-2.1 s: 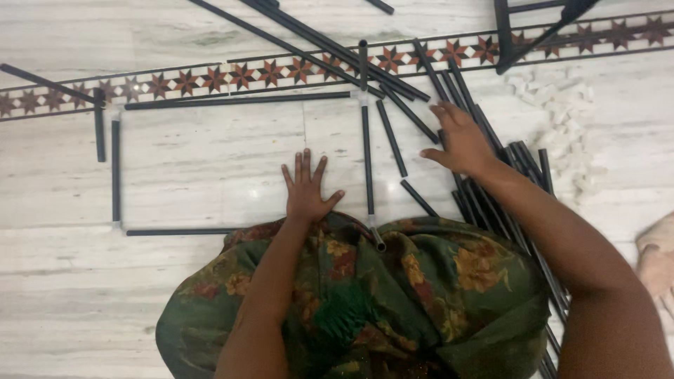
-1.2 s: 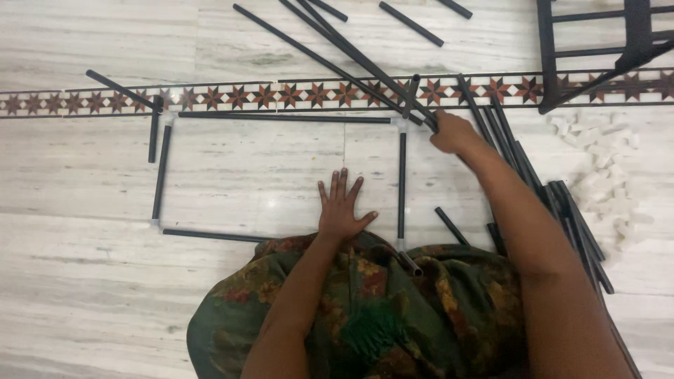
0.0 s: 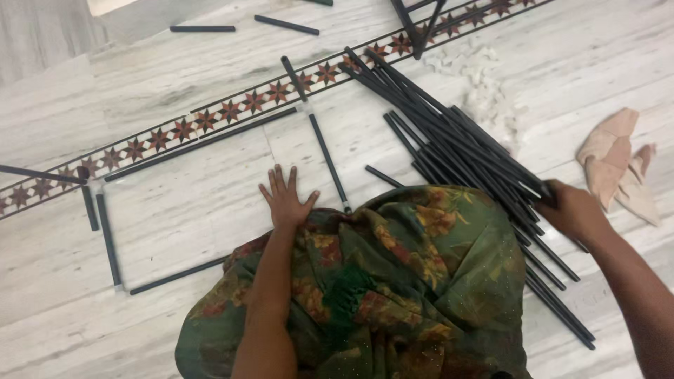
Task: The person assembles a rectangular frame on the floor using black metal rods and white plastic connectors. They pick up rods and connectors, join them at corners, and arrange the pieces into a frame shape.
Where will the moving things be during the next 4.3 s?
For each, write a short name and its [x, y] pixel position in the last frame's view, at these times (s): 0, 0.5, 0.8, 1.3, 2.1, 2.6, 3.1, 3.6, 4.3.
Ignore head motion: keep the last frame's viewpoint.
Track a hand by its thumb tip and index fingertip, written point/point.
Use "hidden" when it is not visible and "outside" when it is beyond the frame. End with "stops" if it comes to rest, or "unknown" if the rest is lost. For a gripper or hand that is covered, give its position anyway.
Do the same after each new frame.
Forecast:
rectangular rod frame: [216, 200] [216, 200] [216, 200] [215, 173] [227, 154] [207, 142] stops
bundle of long black rods: [453, 132] [473, 161] [461, 152] hidden hidden hidden hidden hidden hidden
pair of short black rods: [288, 23] [288, 23] [288, 23] [288, 23] [288, 23] [268, 1] [315, 28] hidden hidden
left hand: [318, 193]/[292, 167] [301, 210]/[288, 186] [299, 212]/[286, 190] [297, 211]/[294, 200] [316, 194]/[323, 182] [305, 204]/[311, 186] [304, 201]/[311, 183] [301, 199]/[308, 182] [292, 197]/[299, 174]
right hand: [535, 206]/[542, 188] [546, 251]/[554, 220] [537, 204]/[544, 188] [410, 154]/[410, 143] [413, 108]/[418, 87] [301, 48]/[308, 9] [371, 61]/[381, 52] [380, 59]/[378, 40] outside

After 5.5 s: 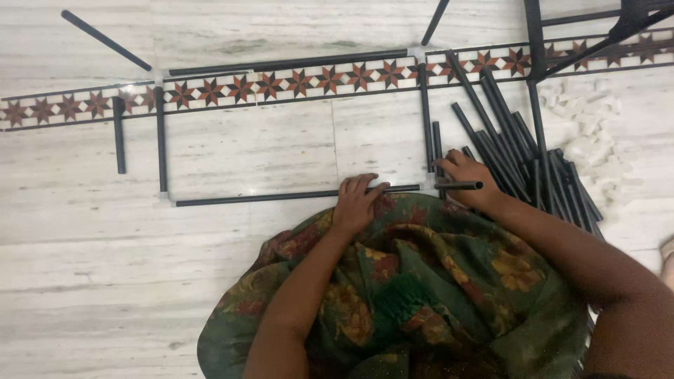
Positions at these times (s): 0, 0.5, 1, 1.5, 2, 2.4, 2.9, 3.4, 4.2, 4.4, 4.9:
short black rod: [438, 156] [495, 166] stops
short black rod: outside outside [318, 3] [323, 46] [358, 194] [304, 194] [190, 182] [188, 179] [194, 175] [194, 177] [187, 173]
short black rod: [119, 135] [119, 135] [119, 135] [128, 135] [216, 179] [207, 167] [203, 174] stops
left hand: [372, 200]/[387, 183] [383, 195]/[397, 181] [217, 144]/[192, 126] [159, 157]/[155, 158] [243, 185]/[229, 179] [244, 184]/[232, 172] [248, 181]/[235, 175] [245, 178]/[234, 177] [244, 179]/[233, 177] [244, 179]/[235, 178] [239, 181]/[234, 182]
right hand: [441, 180]/[438, 164] [500, 122]/[504, 113] [344, 40]/[337, 17] [354, 59]/[361, 54] [382, 196]/[385, 184] [329, 183]/[332, 176] [205, 160]/[211, 155] [200, 169]/[205, 161] [201, 169]/[205, 159] [201, 175]/[206, 165] [188, 173]/[199, 163]

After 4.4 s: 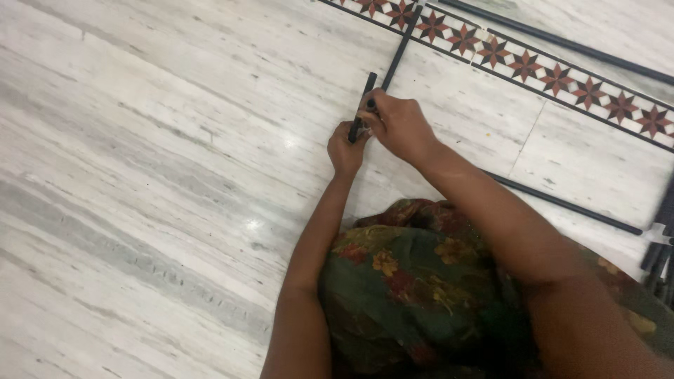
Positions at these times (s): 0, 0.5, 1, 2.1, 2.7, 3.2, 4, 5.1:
rectangular rod frame: [529, 118] [529, 118] [529, 118] [565, 112] [575, 183] [530, 128] stops
short black rod: [368, 114] [365, 108] [366, 92] [381, 195] stops
short black rod: [362, 106] [359, 110] [362, 102] [356, 129] [463, 272] outside hidden hidden
left hand: [371, 131]/[360, 127] [364, 131]/[358, 129] [361, 122]/[358, 120] [359, 143]/[349, 132] [434, 232]/[442, 214] [599, 315]/[596, 266] outside outside
right hand: [361, 112]/[370, 103] [350, 104]/[367, 99] [348, 86]/[359, 109] [561, 207]/[560, 182] [552, 250]/[559, 236] outside outside outside

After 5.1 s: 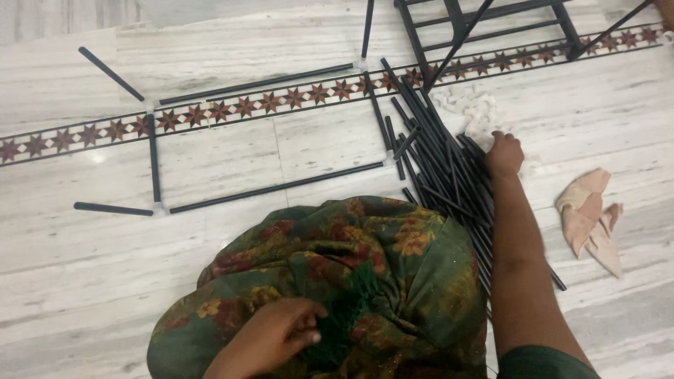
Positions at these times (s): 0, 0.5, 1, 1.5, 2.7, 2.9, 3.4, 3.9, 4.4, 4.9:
short black rod: [114, 208] [114, 208] [114, 208] [114, 208] [114, 208] [95, 192] [133, 173] [141, 173] [149, 172] [158, 173]
white plastic connector: hidden [426, 165] [302, 171] [294, 159] [250, 164] [182, 151] [98, 159] [104, 158] [112, 158] [80, 181]
left hand: [314, 335]/[318, 317] [330, 219]/[328, 213] [289, 173]/[293, 158] [293, 167]/[293, 155] [267, 167]/[262, 154] [156, 164]/[134, 158] [157, 160]/[146, 161] [159, 165]/[146, 160] [159, 166]/[144, 159] [173, 174]/[146, 169]
right hand: [496, 146]/[492, 132] [423, 164]/[428, 150] [312, 154]/[300, 159] [309, 158]/[307, 150] [264, 171]/[261, 152] [208, 157]/[201, 134] [133, 160]/[114, 146] [136, 158]/[119, 148] [141, 158]/[126, 149] [138, 163]/[113, 133]

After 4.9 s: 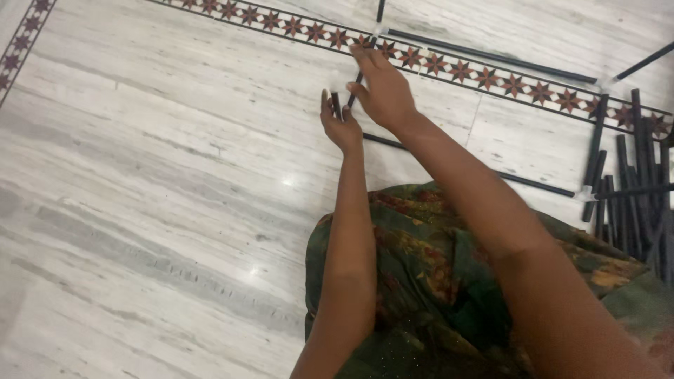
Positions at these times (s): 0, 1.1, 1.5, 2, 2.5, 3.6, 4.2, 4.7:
short black rod: [337, 107] [276, 105] stops
white plastic connector: hidden hidden hidden hidden outside [521, 201] [634, 161] [638, 157]
left hand: [345, 113]/[326, 99] [416, 184]/[416, 160] [416, 185]/[414, 159] [420, 181]/[417, 156] [439, 176]/[438, 154] [502, 204]/[502, 187] [449, 174]/[459, 155] [447, 172]/[459, 159]
right hand: [353, 92]/[352, 56] [608, 186]/[612, 179] outside outside outside [527, 211]/[533, 190] [632, 172]/[647, 161] [636, 168]/[653, 159]

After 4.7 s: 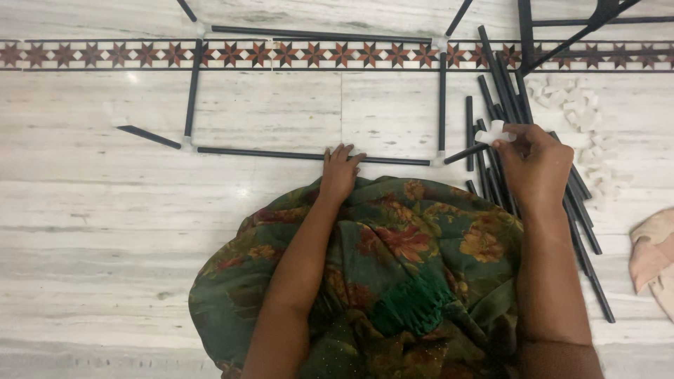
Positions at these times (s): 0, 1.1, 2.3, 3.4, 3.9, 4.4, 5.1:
white plastic connector: [494, 134] [482, 135] [496, 156] stops
black metal rod: hidden hidden [530, 173] [441, 198] [578, 134] [573, 125] [564, 131]
left hand: [357, 170]/[363, 155] [359, 171]/[367, 153] [357, 192]/[353, 170] [407, 221]/[409, 204] [398, 206]/[397, 187] [379, 192]/[374, 165] [378, 198]/[367, 164]
right hand: [499, 141]/[510, 130] [489, 140]/[499, 131] [513, 171]/[526, 160] [428, 213]/[429, 201] [542, 142]/[552, 138] [536, 135]/[546, 132] [527, 143]/[542, 139]

